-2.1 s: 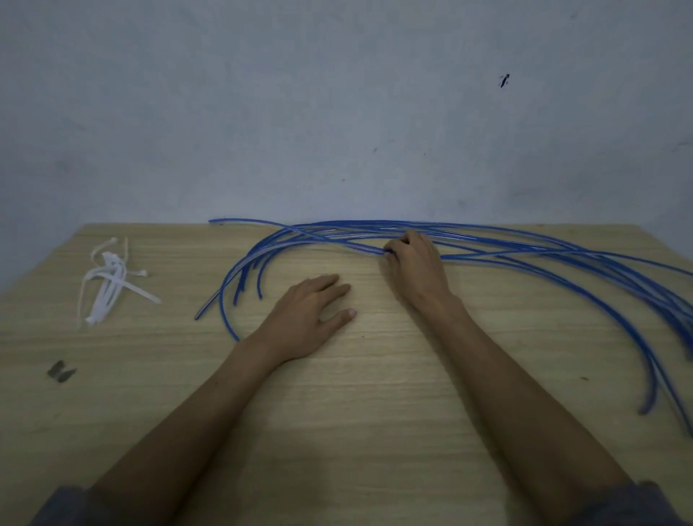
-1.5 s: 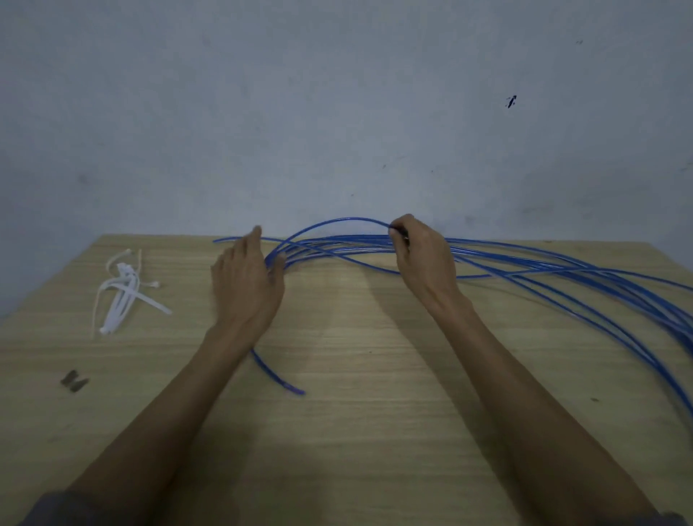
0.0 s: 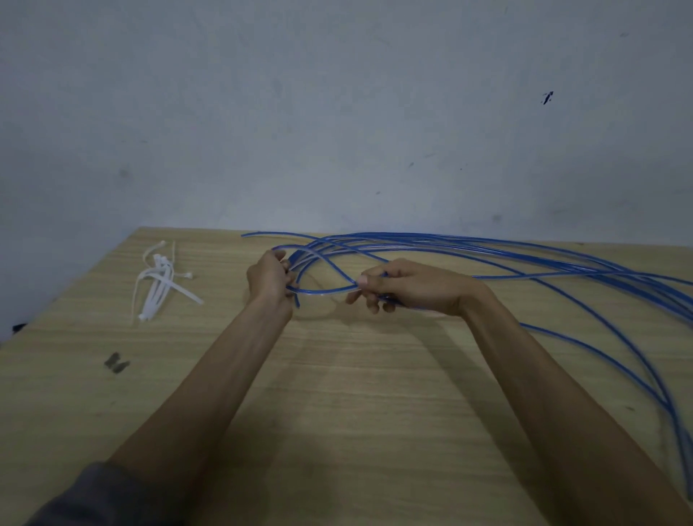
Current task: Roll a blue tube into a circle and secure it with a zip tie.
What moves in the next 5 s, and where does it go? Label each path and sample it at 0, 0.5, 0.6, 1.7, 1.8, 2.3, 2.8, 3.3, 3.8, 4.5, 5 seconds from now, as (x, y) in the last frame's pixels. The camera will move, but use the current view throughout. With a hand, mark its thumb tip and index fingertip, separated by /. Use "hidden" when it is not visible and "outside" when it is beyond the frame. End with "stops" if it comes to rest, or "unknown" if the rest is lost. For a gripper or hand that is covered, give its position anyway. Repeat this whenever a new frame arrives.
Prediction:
blue tube: (352, 280) (380, 286) (376, 285) (331, 216) (329, 201) (317, 197) (323, 217) (310, 221) (297, 223) (368, 235) (311, 187)
left hand: (277, 259)/(286, 257) (377, 257)/(349, 209) (384, 263)/(368, 264) (312, 227)/(325, 222) (309, 221)/(325, 212) (316, 206)/(339, 202) (317, 211)/(337, 199) (306, 207)/(319, 188) (271, 201)/(263, 199) (368, 243)/(333, 280) (350, 219)/(336, 252)
right hand: (356, 279)/(376, 304) (382, 245)/(391, 266) (378, 245)/(387, 267) (356, 230)/(343, 240) (356, 222)/(341, 230) (348, 227)/(337, 236) (338, 233)/(328, 234) (331, 241)/(326, 241) (328, 279)/(329, 290) (412, 213)/(404, 218) (402, 217)/(387, 235)

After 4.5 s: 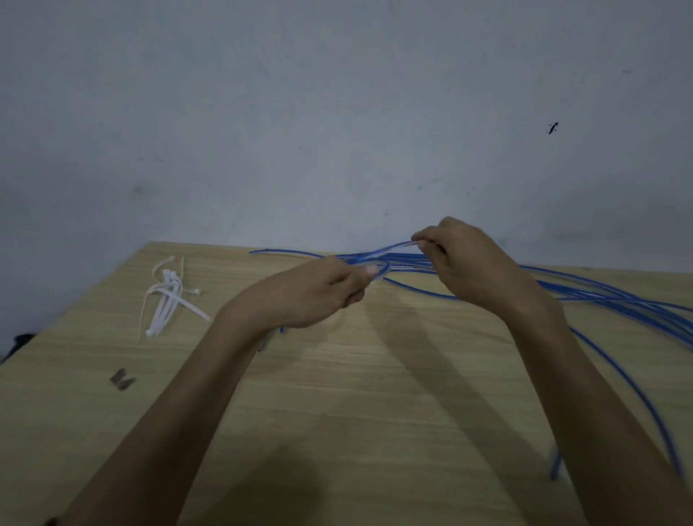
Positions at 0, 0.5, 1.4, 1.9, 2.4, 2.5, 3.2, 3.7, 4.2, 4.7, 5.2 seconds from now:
blue tube: (379, 258) (326, 211) (295, 222) (293, 199) (344, 227) (352, 238) (370, 263) (379, 286) (373, 282) (364, 292) (264, 338)
left hand: (380, 267)/(345, 303) (362, 242)/(347, 275) (281, 186)/(299, 212) (259, 164)/(250, 190) (303, 172)/(287, 223) (317, 178)/(298, 230) (294, 171)/(318, 246) (366, 243)/(343, 265) (355, 220)/(351, 261) (349, 231)/(358, 273) (244, 288)/(255, 318)
right hand: (422, 238)/(413, 242) (413, 243)/(399, 259) (325, 264)/(317, 249) (350, 284)/(356, 299) (398, 253)/(391, 240) (402, 246)/(383, 239) (396, 214)/(374, 211) (391, 214)/(363, 228) (384, 223)/(377, 249) (371, 237)/(367, 262) (266, 292)/(278, 320)

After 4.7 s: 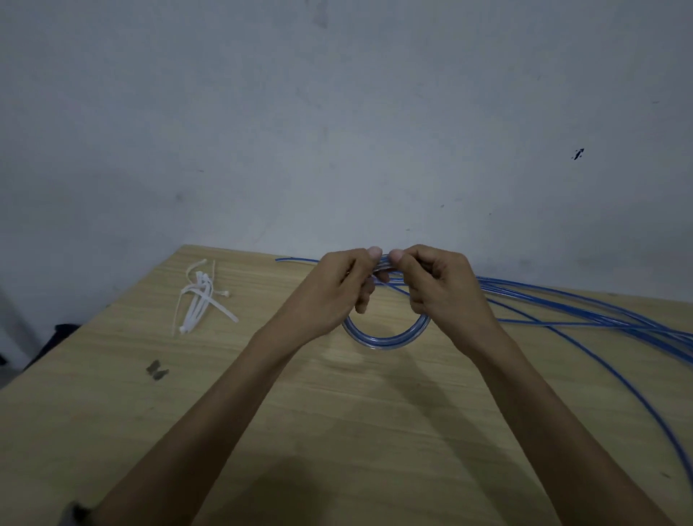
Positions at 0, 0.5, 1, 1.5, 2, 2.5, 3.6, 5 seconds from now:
blue tube: (386, 303) (289, 340) (231, 344) (216, 341) (199, 344) (174, 331) (173, 314) (220, 336)
white zip tie: (211, 300) (211, 300) (211, 300) (211, 300) (211, 300) (211, 300) (213, 289) (219, 288)
left hand: (375, 244)/(380, 284) (273, 292)/(281, 320) (211, 308)/(226, 322) (194, 305)/(200, 329) (185, 306)/(184, 333) (151, 296)/(151, 327) (132, 298)/(149, 317) (204, 300)/(221, 313)
right hand: (395, 251)/(389, 274) (293, 297)/(302, 324) (233, 296)/(232, 322) (213, 294)/(216, 317) (199, 293)/(197, 321) (220, 307)/(224, 310) (215, 282)/(214, 299) (205, 295)/(206, 279)

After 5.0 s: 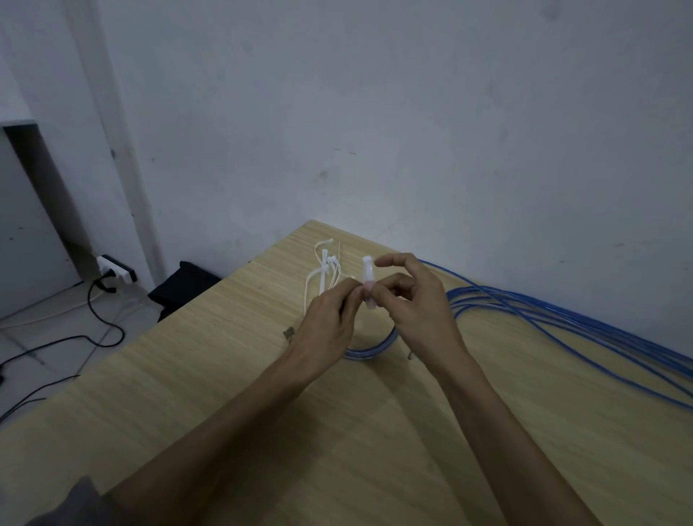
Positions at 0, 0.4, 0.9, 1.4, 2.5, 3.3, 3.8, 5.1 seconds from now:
blue tube: (368, 325) (367, 325) (369, 321) (373, 327) (403, 369) (387, 358) (383, 357) (230, 338)
white zip tie: (369, 277) (371, 275) (378, 278) (381, 283) (419, 307) (398, 295) (393, 295) hidden
left hand: (362, 286)/(371, 302) (363, 286)/(374, 297) (368, 288)/(378, 298) (370, 289)/(379, 303) (409, 318)/(407, 344) (385, 303)/(390, 334) (382, 302)/(385, 334) (250, 290)/(244, 294)
right hand: (369, 282)/(372, 267) (375, 276)/(373, 260) (375, 283)/(375, 257) (379, 279)/(379, 273) (422, 258)/(418, 270) (397, 276)/(398, 283) (390, 275)/(393, 282) (279, 293)/(286, 293)

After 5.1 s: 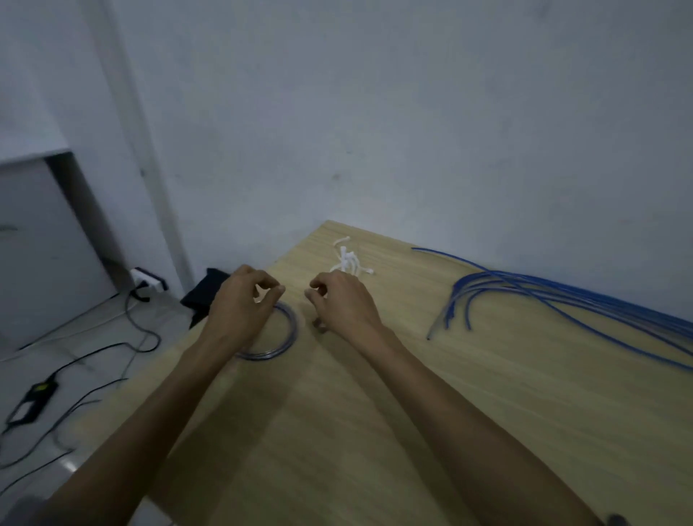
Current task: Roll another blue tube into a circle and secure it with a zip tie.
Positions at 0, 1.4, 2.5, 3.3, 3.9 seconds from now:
blue tube: (574, 319) outside outside outside (691, 348)
left hand: (281, 286)/(276, 290) (562, 354)/(559, 323) (578, 277)/(569, 297) (532, 299)/(540, 310) (566, 235)/(594, 236)
right hand: (307, 287)/(312, 287) (651, 367)/(642, 368) outside outside (643, 349)/(631, 358)

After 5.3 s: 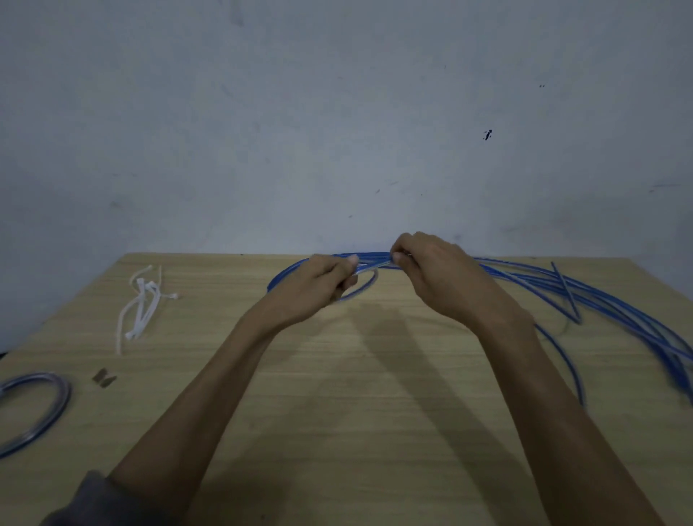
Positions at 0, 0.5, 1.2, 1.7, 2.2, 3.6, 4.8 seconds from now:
blue tube: (379, 264) (347, 240) (310, 223) (305, 256) (325, 262) (350, 276) (335, 250)
left hand: (356, 253)/(340, 287) (305, 207)/(299, 236) (279, 203)/(278, 209) (290, 199)/(303, 215) (352, 261)/(352, 274) (334, 226)/(314, 259) (305, 217)/(290, 245)
right hand: (397, 252)/(396, 262) (387, 236)/(383, 232) (337, 277)/(336, 297) (316, 313)/(322, 281) (359, 304)/(361, 304) (382, 246)/(372, 244) (363, 240)/(350, 250)

